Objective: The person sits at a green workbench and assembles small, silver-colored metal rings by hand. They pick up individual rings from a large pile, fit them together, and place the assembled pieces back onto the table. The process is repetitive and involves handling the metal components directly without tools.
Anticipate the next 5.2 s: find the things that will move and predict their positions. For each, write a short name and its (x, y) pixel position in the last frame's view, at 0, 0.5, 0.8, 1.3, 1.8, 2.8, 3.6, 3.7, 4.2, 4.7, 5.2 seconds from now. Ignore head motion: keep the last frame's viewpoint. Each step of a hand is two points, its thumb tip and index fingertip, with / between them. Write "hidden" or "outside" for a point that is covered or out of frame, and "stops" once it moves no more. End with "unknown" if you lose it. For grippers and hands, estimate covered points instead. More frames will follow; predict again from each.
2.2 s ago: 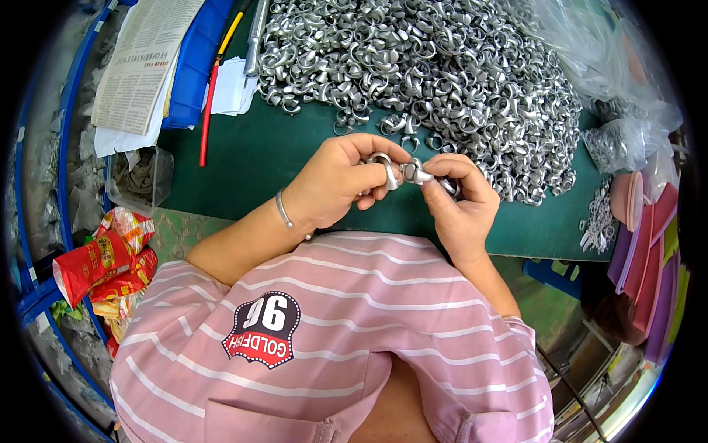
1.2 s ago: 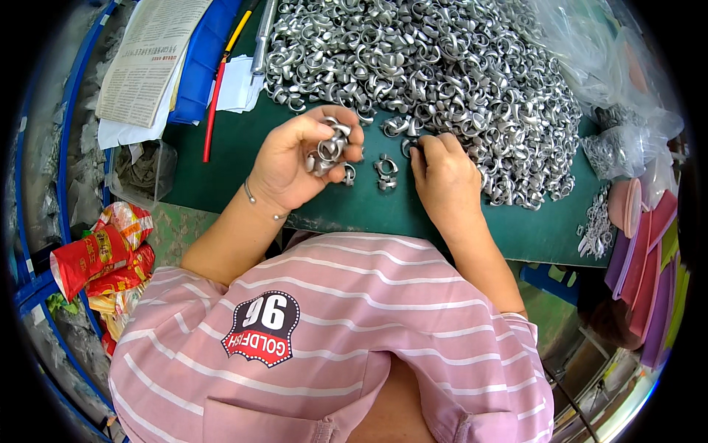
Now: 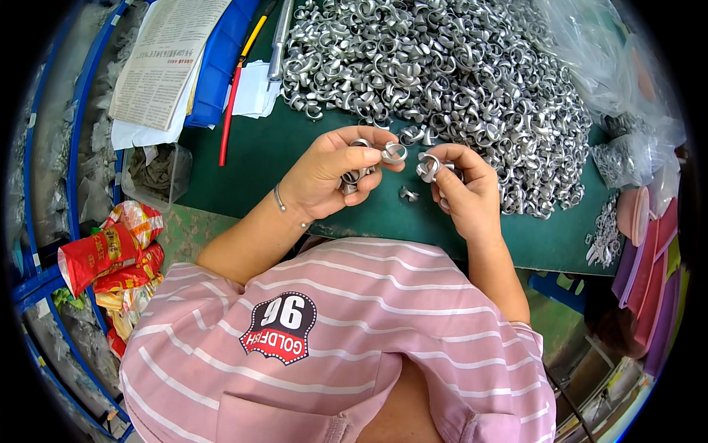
bunch of silver metal rings: (358, 166) (379, 168) (383, 171) (346, 148) (339, 158) (602, 18) hidden hidden hidden hidden hidden
small bunch of silver metal rings: (431, 169) (435, 188) (427, 199) (438, 201) (448, 203) hidden hidden hidden hidden hidden hidden
bunch of silver metal rings: hidden hidden hidden hidden hidden hidden (402, 133) (406, 149) (413, 176) (416, 170) (415, 177)
left hand: (371, 151)/(392, 140) (409, 178)/(412, 158) (410, 187)/(414, 170) (346, 128)/(373, 118) (340, 127)/(358, 130) (361, 133)/(361, 124) (388, 137)/(390, 120) (392, 155)/(392, 135) (398, 178)/(400, 156) (405, 193)/(409, 151) (407, 189)/(412, 159)
right hand: (434, 166)/(429, 158) (430, 175)/(417, 181) (416, 196)/(409, 188) (427, 183)/(424, 175) (445, 183)/(422, 175) unknown

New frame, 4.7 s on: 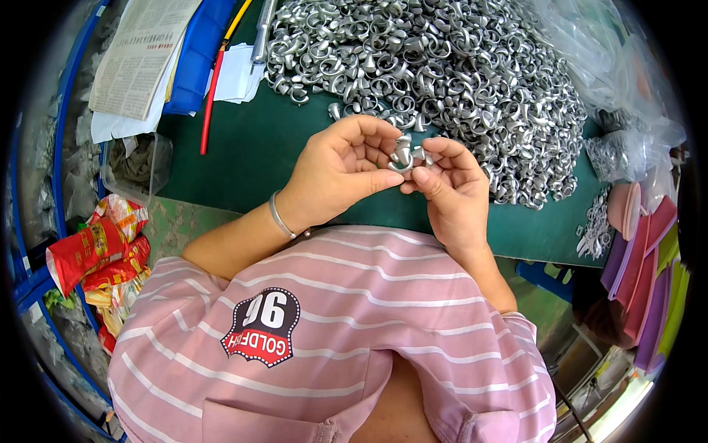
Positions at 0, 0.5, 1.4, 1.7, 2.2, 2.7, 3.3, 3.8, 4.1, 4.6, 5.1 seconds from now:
bunch of silver metal rings: (407, 157) (406, 164) (405, 171) (390, 164) (307, 113) (327, 129) (325, 149) (344, 181) (349, 160) (355, 156) (349, 175)
tangled cluster of silver rings: hidden hidden hidden hidden (380, 140) (404, 187) (383, 152) (388, 172) (394, 164) (405, 159) (390, 160)
left hand: (396, 182)/(400, 137) (398, 177)/(403, 145) (401, 188)/(407, 153) (391, 179)/(397, 151) (323, 111)/(325, 104) (354, 134)/(353, 122) (352, 153)/(350, 153) (373, 162)/(379, 161) (380, 169)/(381, 154) (386, 172)/(389, 152) (364, 147)/(377, 145)
right hand: (421, 169)/(423, 146) (418, 184)/(425, 160) (420, 191)/(449, 150) (417, 189)/(436, 160) (404, 153)/(406, 140) (428, 173)/(422, 165) (413, 172)/(416, 158) (385, 191)/(391, 157) (388, 189)/(400, 155) (425, 163)/(415, 156) (435, 151)/(417, 153)

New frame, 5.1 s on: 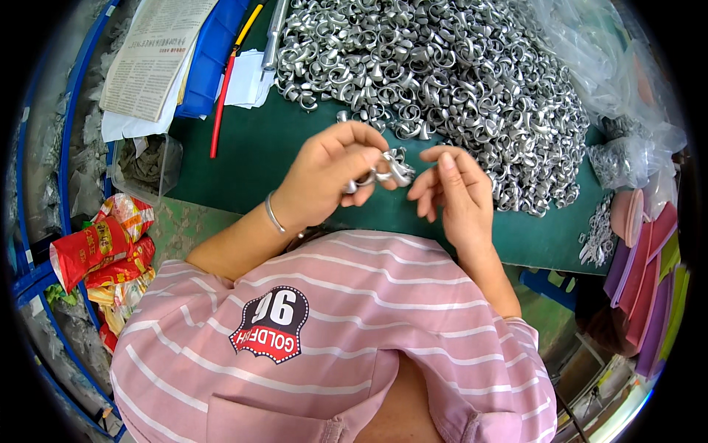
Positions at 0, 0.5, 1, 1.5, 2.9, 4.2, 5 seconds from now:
bunch of silver metal rings: (356, 181) (353, 158) (348, 170) (373, 161) (356, 170) (379, 158) (369, 155)
small bunch of silver metal rings: hidden (410, 177) (413, 167) (437, 182) hidden hidden (458, 170)
tangled cluster of silver rings: (396, 167) (387, 166) (394, 161) (398, 159) (406, 167) (415, 168) (408, 161)
left hand: (372, 154)/(384, 153) (369, 158)/(355, 154) (365, 155)/(355, 146) (384, 166)/(384, 151) (369, 158)/(390, 148) (408, 167)/(402, 162) (394, 160)/(393, 161)
right hand: (440, 159)/(423, 161) (415, 178)/(417, 170) (418, 182)/(424, 175) (435, 174)/(425, 166) (415, 180)/(418, 165) (427, 178)/(430, 167) (441, 169)/(444, 147)

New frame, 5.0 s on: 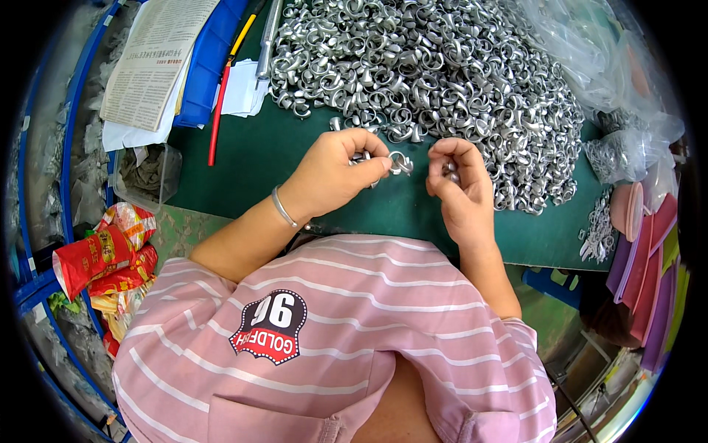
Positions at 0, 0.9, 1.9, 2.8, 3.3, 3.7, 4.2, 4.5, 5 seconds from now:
bunch of silver metal rings: (362, 159) (341, 165) (370, 142) (354, 170) (353, 180) (345, 163) (353, 169) (359, 183) (352, 178)
small bunch of silver metal rings: (450, 171) (424, 173) (427, 186) (411, 164) (403, 176) (406, 172) (428, 182) (441, 186) (428, 187)
left hand: (386, 163)/(385, 164) (348, 151)/(360, 147) (368, 140)/(367, 135) (370, 164)/(374, 166) (373, 165)/(369, 165) (359, 170)/(358, 161) (365, 171)/(366, 163) (372, 169)/(383, 165) (363, 161)/(388, 151)
right hand: (433, 170)/(436, 148) (422, 175)/(412, 154) (441, 195)/(426, 180) (417, 171)/(411, 160) (414, 173)/(406, 167) (416, 172)/(416, 167) (427, 175)/(414, 167) (445, 172)/(430, 154) (410, 182)/(414, 166)

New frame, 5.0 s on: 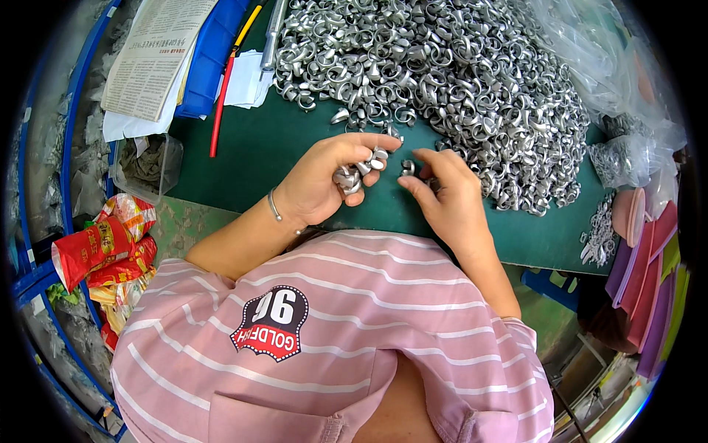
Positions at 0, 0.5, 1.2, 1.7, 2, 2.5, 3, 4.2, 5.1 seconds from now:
bunch of silver metal rings: (356, 173) (362, 167) (365, 181) (347, 179) (351, 159) (347, 161) (354, 166) (363, 170) (360, 176)
small bunch of silver metal rings: (433, 184) (431, 184) (438, 185) (437, 178) (437, 175) (437, 169) (437, 179) (433, 184) (435, 184)
small cluster of linked silver rings: (390, 137) (390, 137) (390, 137) (391, 141) (400, 168) (400, 163) (396, 172) stops
left hand: (368, 155)/(393, 146) (379, 168)/(382, 154) (384, 169)/(400, 157) (366, 152)/(364, 154) (377, 164)/(374, 155) (375, 169)/(369, 159) (379, 177)/(381, 154) (384, 178)/(385, 164) (385, 171)/(396, 162)
right hand: (414, 178)/(419, 162) (432, 175)/(424, 174) (416, 184)/(418, 176) (393, 148)/(402, 140) (412, 165)/(411, 153) (418, 161)/(420, 159) (405, 180)/(413, 180) (400, 192)/(417, 165) (417, 166)/(413, 166)

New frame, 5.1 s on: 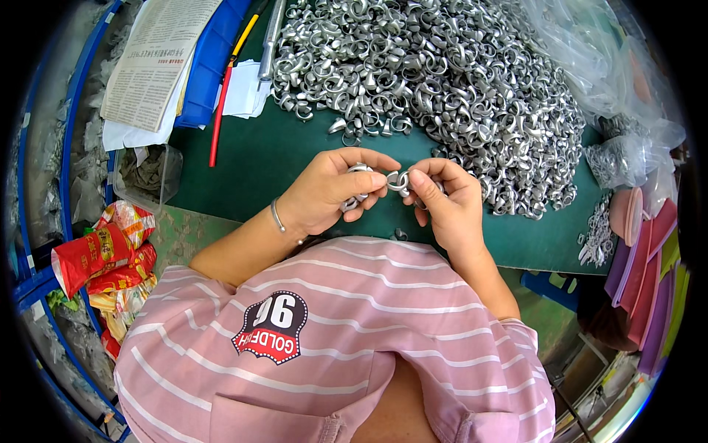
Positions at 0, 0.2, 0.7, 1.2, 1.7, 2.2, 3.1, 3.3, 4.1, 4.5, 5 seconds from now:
bunch of silver metal rings: (357, 185) (367, 179) (344, 170) (331, 170) (324, 168) (332, 164) (397, 153) (454, 126) hidden hidden hidden
small bunch of silver metal rings: (431, 192) (427, 205) (430, 205) (434, 205) hidden hidden hidden hidden hidden hidden hidden
loose clump of silver rings: hidden hidden hidden hidden hidden hidden hidden hidden (335, 95) (375, 181) (397, 188)
left hand: (383, 180)/(393, 170) (390, 189)/(394, 177) (343, 139)/(362, 144) (325, 133)/(339, 148) (313, 123)/(327, 146) (327, 125)/(335, 144) (422, 141)/(414, 123) (444, 137)/(444, 114) (334, 146)/(336, 104) (363, 192)/(373, 167) (367, 182)/(368, 174)
right hand: (414, 174)/(409, 174) (418, 171)/(408, 174) (405, 229)/(401, 215) (436, 207)/(418, 189) (399, 140)/(404, 140) (401, 146)/(406, 144) (407, 83)/(366, 87) (473, 84)/(449, 75) (354, 160)/(345, 126) (387, 192)/(389, 162) (426, 175)/(428, 167)

